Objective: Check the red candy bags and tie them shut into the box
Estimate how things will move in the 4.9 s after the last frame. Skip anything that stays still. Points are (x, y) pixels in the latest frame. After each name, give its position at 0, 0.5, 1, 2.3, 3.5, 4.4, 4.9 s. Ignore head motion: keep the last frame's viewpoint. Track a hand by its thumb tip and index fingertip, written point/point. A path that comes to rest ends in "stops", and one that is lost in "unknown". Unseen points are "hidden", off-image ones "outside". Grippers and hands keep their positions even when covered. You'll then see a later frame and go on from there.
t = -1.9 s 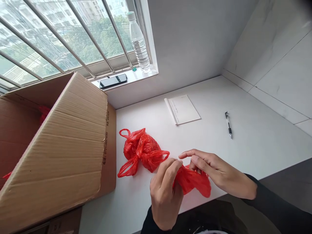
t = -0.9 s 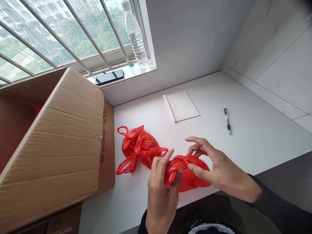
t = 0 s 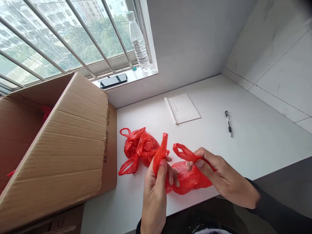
red plastic candy bag: (188, 177) (191, 176) (187, 175) (187, 181) (188, 175) (184, 160) (182, 178)
left hand: (165, 162)/(171, 157) (179, 165)/(183, 179) (185, 171)/(186, 172) (171, 184)/(172, 163) (162, 174)/(165, 173) (171, 182)/(169, 179) (165, 182)/(163, 176)
right hand: (195, 162)/(191, 171) (193, 157)/(189, 154) (192, 175)/(180, 155) (187, 162)/(190, 168) (205, 158)/(197, 145) (197, 177)/(185, 175) (214, 183)/(210, 193)

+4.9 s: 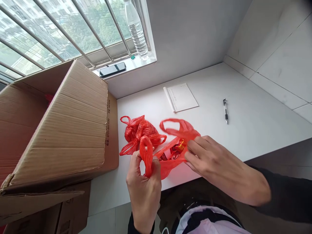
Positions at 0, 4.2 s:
red plastic candy bag: (172, 153) (180, 157)
left hand: (157, 156)/(155, 151) (162, 150)/(163, 148)
right hand: (200, 157)/(196, 166) (187, 145)/(190, 152)

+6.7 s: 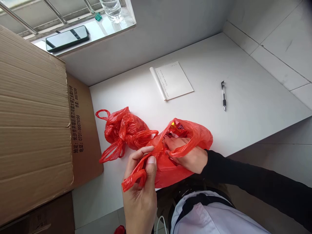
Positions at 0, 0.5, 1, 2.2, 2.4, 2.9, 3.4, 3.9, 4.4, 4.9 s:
red plastic candy bag: (178, 153) (179, 152) (181, 150) (205, 227) (186, 194) (171, 172) (179, 174) (177, 166) (168, 161) (172, 166)
left hand: (153, 156)/(152, 152) (156, 158)/(154, 150) (155, 168)/(157, 155) (219, 204)/(191, 155) (210, 204)/(212, 193) (199, 179)/(185, 183) (159, 160)/(177, 154) (156, 165)/(156, 146) (144, 171)/(146, 158) (151, 166)/(156, 181)
right hand: (168, 151)/(162, 145) (172, 156)/(167, 157) (230, 140)/(224, 116) unknown

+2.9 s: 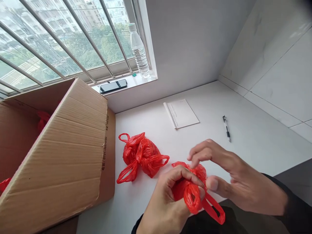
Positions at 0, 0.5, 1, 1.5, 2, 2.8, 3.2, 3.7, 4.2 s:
red plastic candy bag: (191, 182) (196, 191) (193, 185) (185, 183) (189, 186) (188, 177) (189, 181) (192, 177) (199, 179)
left hand: (210, 188)/(201, 193) (179, 178)/(193, 173) (175, 184)/(178, 165) (165, 188)/(165, 178) (171, 184)/(174, 201) (175, 177)/(176, 161) (177, 183)/(183, 165) (179, 182)/(180, 164) (172, 183)/(164, 171)
right hand: (202, 188)/(193, 174) (187, 173)/(182, 177) (193, 159)/(195, 164) (202, 148)/(202, 152) (199, 143)/(200, 150) (197, 143)/(191, 137) (186, 172)/(181, 161) (196, 169)/(192, 160) (213, 166)/(212, 160)

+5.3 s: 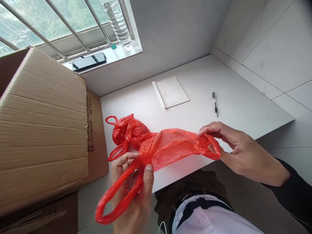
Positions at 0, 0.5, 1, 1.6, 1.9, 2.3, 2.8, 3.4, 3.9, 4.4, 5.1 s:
red plastic candy bag: (174, 147) (177, 145) (183, 147) (178, 152) (176, 154) (179, 153) (176, 152) (183, 159) (176, 155) (174, 153) (171, 155)
left hand: (152, 165)/(137, 159) (154, 159)/(149, 155) (145, 163)/(148, 161) (171, 142)/(166, 131) (170, 138)/(178, 135) (168, 137)/(172, 159) (175, 145)/(173, 148) (165, 146)/(177, 137) (151, 167)/(152, 154) (161, 163)/(163, 154) (152, 160)/(159, 157)
right hand: (206, 147)/(200, 138) (207, 138)/(203, 137) (212, 133)/(201, 129) (180, 140)/(179, 154) (173, 143)/(174, 154) (176, 134)/(174, 133) (178, 147)/(172, 137) (174, 142)/(168, 143) (192, 127)/(195, 132) (190, 122)/(188, 127) (186, 119)/(184, 130)

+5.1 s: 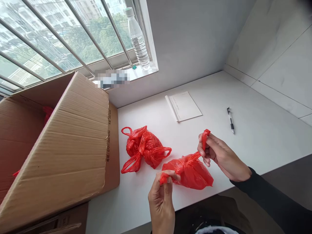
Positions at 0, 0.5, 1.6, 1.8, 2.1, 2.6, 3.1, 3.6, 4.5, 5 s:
red plastic candy bag: (189, 173) (188, 166) (192, 171) (193, 171) (193, 174) (191, 176) (193, 173) (194, 172) (191, 171) (191, 176)
left hand: (169, 176)/(175, 174) (178, 173)/(177, 158) (181, 171)/(181, 158) (185, 176)/(180, 160) (183, 177)/(184, 167) (175, 176)/(179, 165) (182, 177)/(184, 161) (186, 175)/(189, 167) (183, 172)/(183, 156) (172, 176)/(176, 163)
right hand: (204, 136)/(202, 146) (209, 134)/(205, 126) (192, 151)/(194, 157) (194, 152)/(193, 155) (196, 151)/(193, 155) (195, 148)/(193, 151) (199, 152)/(200, 147) (193, 153)/(190, 155) (195, 159)/(197, 144) (203, 160)/(198, 158)

